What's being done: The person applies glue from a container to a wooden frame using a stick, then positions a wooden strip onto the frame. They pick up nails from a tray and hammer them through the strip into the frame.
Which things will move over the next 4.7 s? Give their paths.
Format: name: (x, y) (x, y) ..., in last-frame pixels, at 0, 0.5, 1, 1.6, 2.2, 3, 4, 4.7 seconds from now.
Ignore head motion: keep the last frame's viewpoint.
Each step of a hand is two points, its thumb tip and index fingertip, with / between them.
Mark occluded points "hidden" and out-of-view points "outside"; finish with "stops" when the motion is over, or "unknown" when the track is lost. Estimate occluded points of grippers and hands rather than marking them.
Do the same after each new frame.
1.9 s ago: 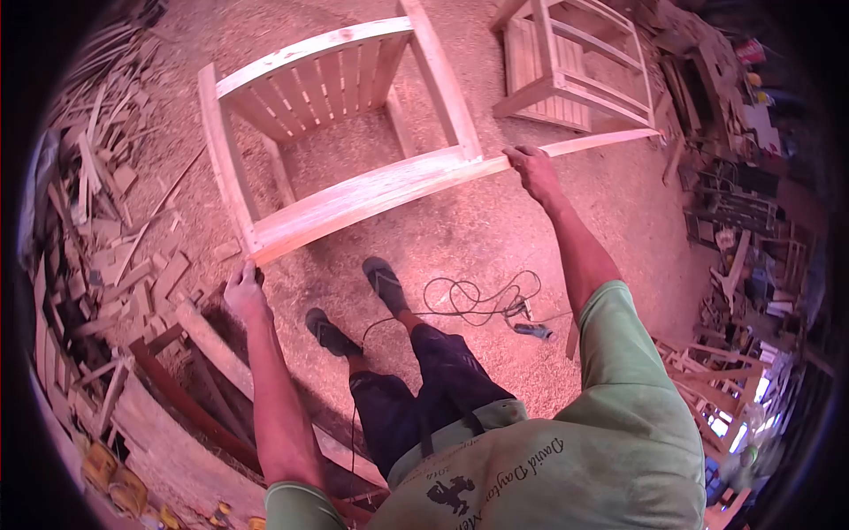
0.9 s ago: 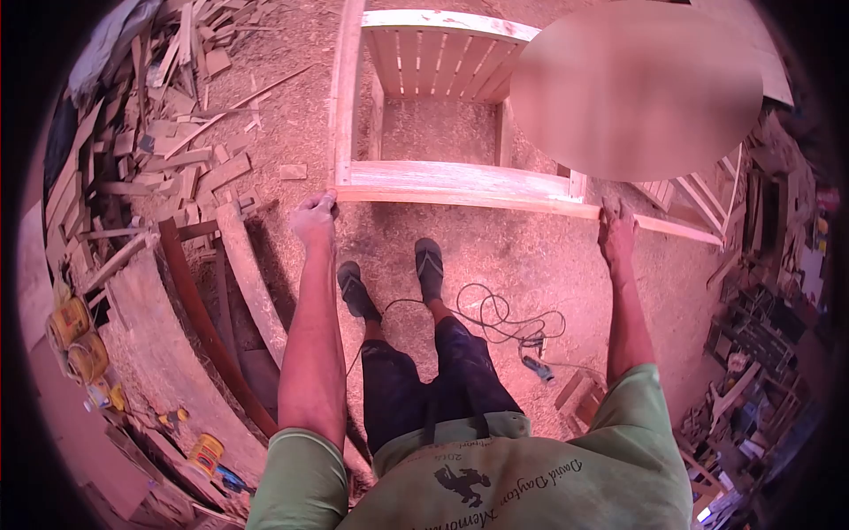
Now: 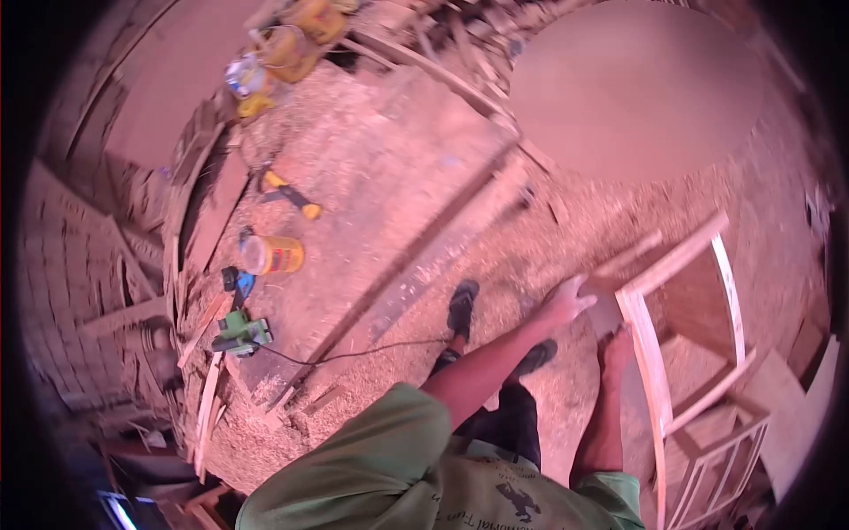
long thin wooden strip: (655, 421) (652, 381) (645, 410) (655, 390) (658, 414) (657, 418) (659, 404) (662, 419)
wooden compartment nail tray: (196, 139) (196, 139) (199, 128) (205, 140) (272, 130) (393, 171) stops
yellow and black claw hammer: (288, 193) (288, 193) (288, 193) (288, 193) (288, 193) (288, 193) (404, 134) (599, 329)
left hand: (594, 300)/(587, 278) (222, 166)/(224, 166) (215, 127)/(209, 128) (215, 152)/(206, 149) (282, 158)/(267, 152) (334, 189)/(326, 182) (416, 182)/(401, 167) (568, 294)/(564, 271)
right hand: (611, 336)/(621, 324) (619, 332)/(633, 316) (613, 327)/(636, 318) (613, 326)/(636, 318) (602, 331)/(629, 312) (601, 325)/(631, 310) (617, 302)/(627, 314) (610, 309)/(615, 315)

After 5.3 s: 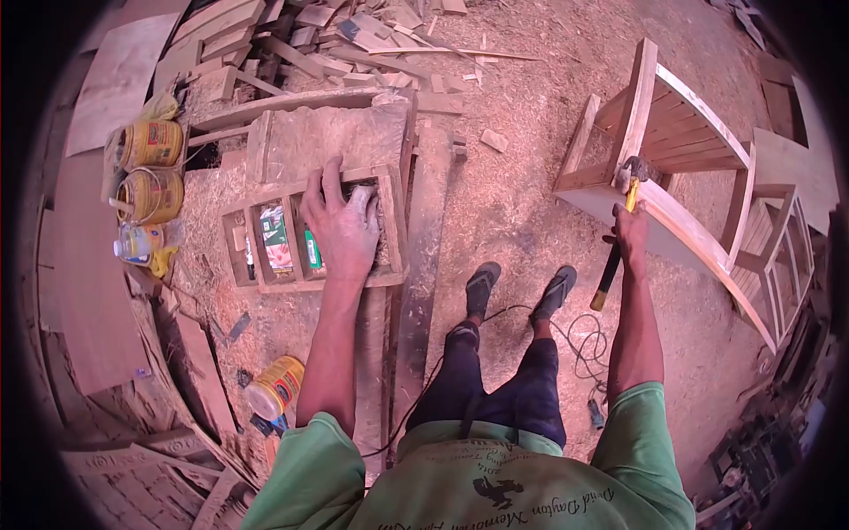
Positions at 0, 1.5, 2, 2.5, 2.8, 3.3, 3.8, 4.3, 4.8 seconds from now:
yellow and black claw hammer: (621, 228) (633, 241) (649, 241) (651, 233) (651, 235) (682, 250) stops
left hand: (371, 202)/(367, 190) (625, 185)/(628, 182) (625, 187)/(627, 184) (624, 188)/(625, 185) (626, 189)/(627, 184) (614, 185)/(609, 179) (611, 188)/(610, 178) (611, 188)/(609, 177) (616, 184)/(611, 184)
right hand: (617, 204)/(620, 211) (631, 226)/(643, 205) (642, 233)/(654, 215) (644, 232)/(660, 207) (644, 234)/(659, 213) (681, 249)/(686, 232) stops

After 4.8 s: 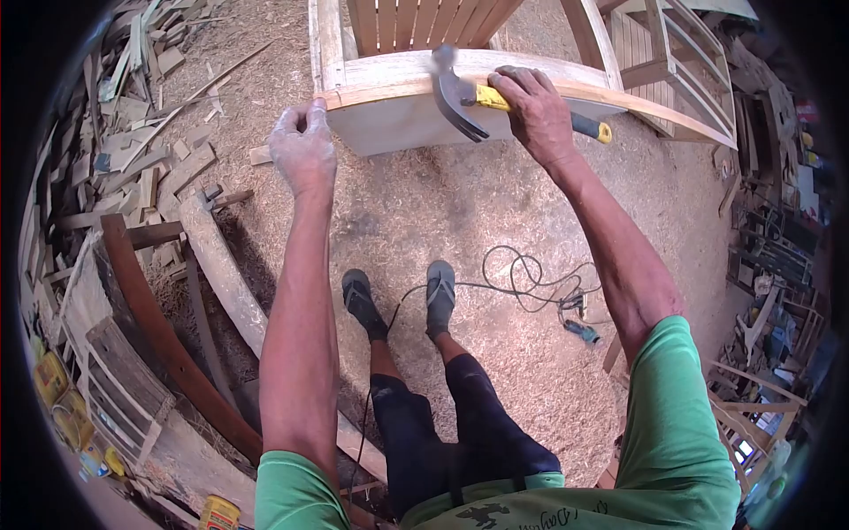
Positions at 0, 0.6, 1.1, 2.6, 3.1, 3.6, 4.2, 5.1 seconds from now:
long thin wooden strip: (537, 87) (577, 93) (559, 92) stops
yellow and black claw hammer: (515, 105) (411, 109) (409, 150) (338, 121) (357, 302) (380, 368) (464, 360) (534, 351)
left hand: (320, 106)/(320, 111) (321, 99)/(319, 102) (320, 103)/(320, 106) (285, 154)/(289, 141) (91, 384)/(77, 368) (114, 385)/(106, 381) (106, 368)/(99, 361) (103, 406)/(97, 394)
right hand: (508, 96)/(493, 80) (368, 152)/(420, 55) (369, 159)/(393, 80) (325, 143)/(350, 74) (346, 291)/(358, 247) (372, 358)/(369, 326) (454, 351)/(455, 324) (525, 337)/(533, 311)

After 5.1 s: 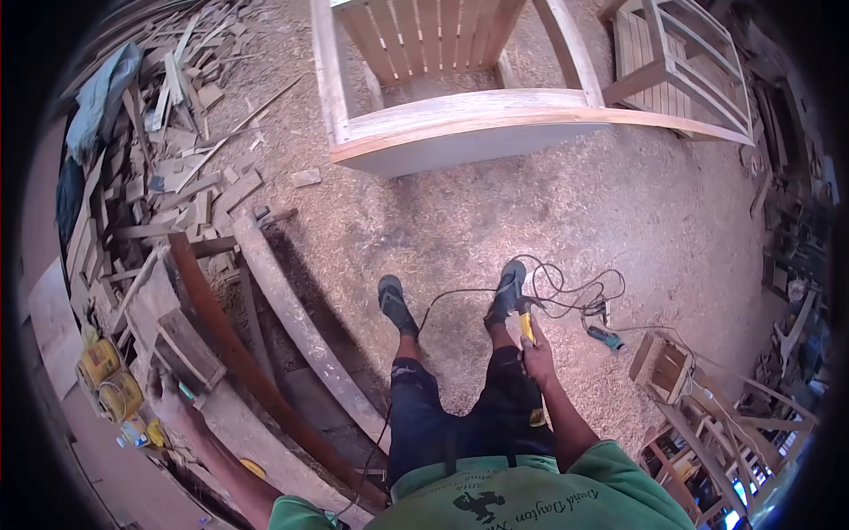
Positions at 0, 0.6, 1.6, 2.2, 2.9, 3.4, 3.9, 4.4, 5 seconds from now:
yellow and black claw hammer: (531, 351) (556, 249) (508, 172) (496, 168) (517, 198) (478, 157) (484, 171) (438, 166) (484, 146)
left hand: (164, 374)/(159, 365) (420, 127)/(425, 122) (431, 145)/(425, 123) (427, 141)/(417, 122) (424, 142)/(416, 102) (426, 138)/(413, 94) (413, 133)/(410, 96) (392, 98)/(386, 100) (394, 101)/(387, 106)
right hand: (522, 338)/(533, 315) (549, 257)/(565, 222) (507, 188)/(509, 145) (496, 189)/(502, 149) (490, 211)/(514, 174) (478, 185)/(487, 144) (475, 166)/(479, 138) (418, 157)/(431, 138) (469, 146)/(455, 137)

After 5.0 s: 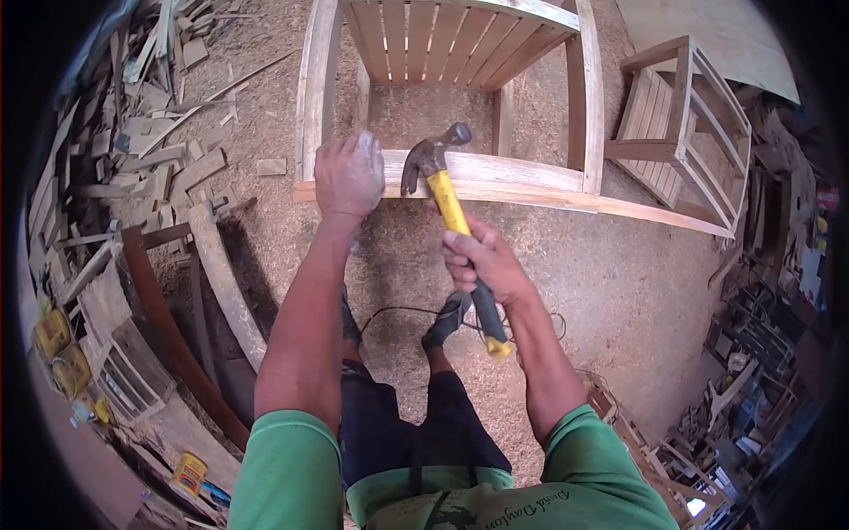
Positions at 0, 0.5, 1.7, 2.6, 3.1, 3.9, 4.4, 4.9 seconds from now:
yellow and black claw hammer: (460, 236) (480, 243) (450, 235) (439, 265) (421, 275) (468, 293) (475, 382) (406, 392)
left hand: (376, 145)/(367, 145) (373, 141)/(366, 143) (372, 147)/(366, 147) (188, 284)/(174, 271) (138, 370)/(133, 370) (125, 385)/(127, 384) (125, 364)/(113, 352) (146, 402)/(142, 397)
right hand: (445, 237)/(432, 212) (452, 254)/(486, 179) (453, 254)/(456, 215) (434, 262)/(445, 229) (414, 260)/(433, 229) (461, 285)/(476, 244) (471, 374)/(478, 348) (396, 385)/(399, 356)

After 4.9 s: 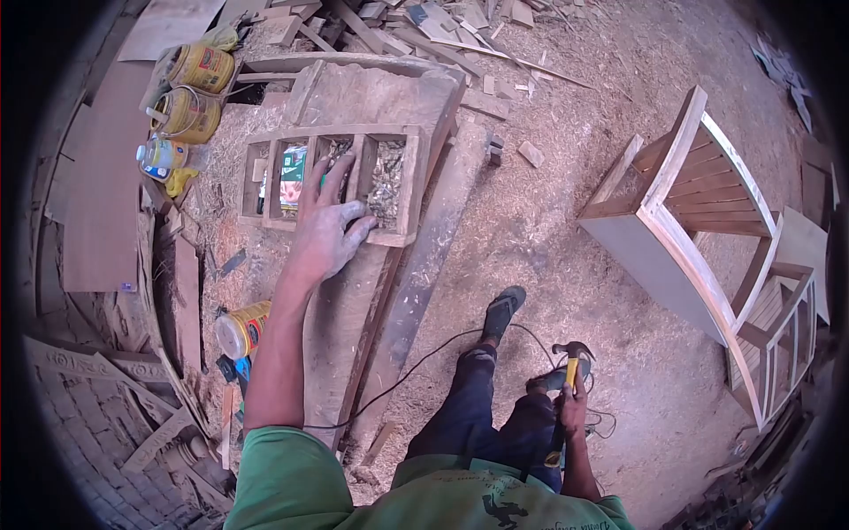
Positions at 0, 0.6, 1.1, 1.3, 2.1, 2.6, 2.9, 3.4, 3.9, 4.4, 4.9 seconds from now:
yellow and black claw hammer: (566, 395) (556, 393) (560, 401) (562, 402) (613, 437) (686, 433) (727, 416) (732, 381) (692, 424) (725, 414) (738, 406)
small metal nail: hidden hidden (359, 190) (346, 187) (676, 309) (738, 343) stops
left hand: (368, 221)/(363, 212) (371, 192)/(378, 177) (353, 189)/(350, 190) (343, 189)/(342, 188) (589, 251)/(584, 237) (739, 341)/(738, 338) (733, 341)/(734, 338) (733, 344)/(734, 340) (722, 341)/(733, 332) stops
right hand: (565, 385)/(580, 364) (555, 381)/(569, 361) (558, 388)/(572, 371) (562, 389)/(574, 373) (615, 429)/(630, 419) (685, 432)/(696, 425) (722, 417)/(740, 410) (724, 387)/(741, 374) (694, 422)/(707, 412) (717, 417)/(736, 412) (728, 402)/(747, 400)

